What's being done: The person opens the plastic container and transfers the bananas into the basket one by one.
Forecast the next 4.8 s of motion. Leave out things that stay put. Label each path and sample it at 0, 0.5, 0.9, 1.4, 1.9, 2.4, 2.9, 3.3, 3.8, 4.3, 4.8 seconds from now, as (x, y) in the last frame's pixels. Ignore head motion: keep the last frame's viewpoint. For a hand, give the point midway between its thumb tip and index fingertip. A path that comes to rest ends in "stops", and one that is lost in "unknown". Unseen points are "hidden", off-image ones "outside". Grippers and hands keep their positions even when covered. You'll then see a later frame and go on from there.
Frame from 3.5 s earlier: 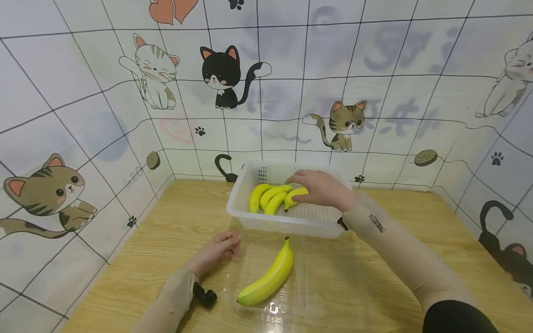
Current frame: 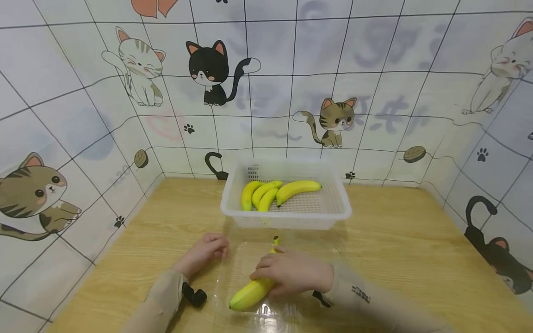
right hand: (265, 286) (263, 287) (263, 281) (262, 279) (263, 275) (264, 273) (264, 274) (263, 274) (263, 273) stops

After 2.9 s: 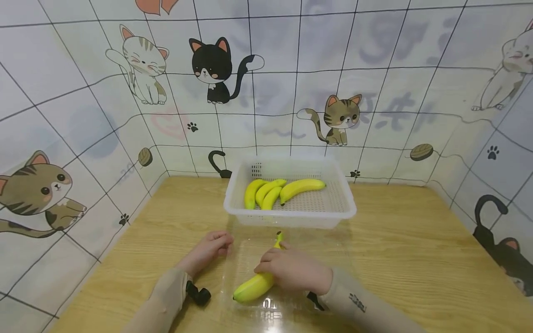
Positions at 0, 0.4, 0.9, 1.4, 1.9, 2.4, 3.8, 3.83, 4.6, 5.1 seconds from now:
large yellow banana: (267, 275) (266, 274) (266, 273) (265, 269) (264, 270) (265, 270) (262, 261) (262, 261) (264, 254) (267, 247)
right hand: (267, 273) (267, 273) (266, 272) (264, 269) (263, 270) (262, 274) (263, 263) (263, 263) (266, 255) (268, 249)

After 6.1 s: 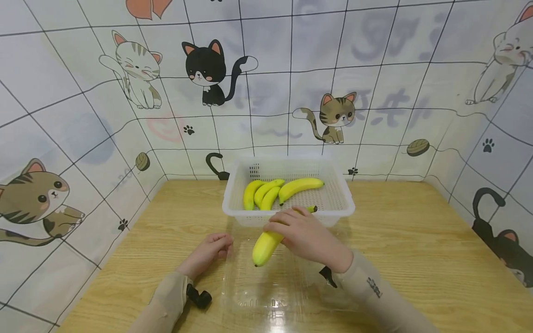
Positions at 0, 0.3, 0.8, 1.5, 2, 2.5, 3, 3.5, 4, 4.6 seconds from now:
large yellow banana: (277, 230) (281, 225) (286, 217) (292, 211) (296, 206) (299, 197) (299, 192) (298, 191) (298, 192) (299, 197)
right hand: (277, 237) (279, 232) (283, 225) (287, 219) (291, 212) (295, 204) (296, 198) (294, 196) (295, 196) (297, 199)

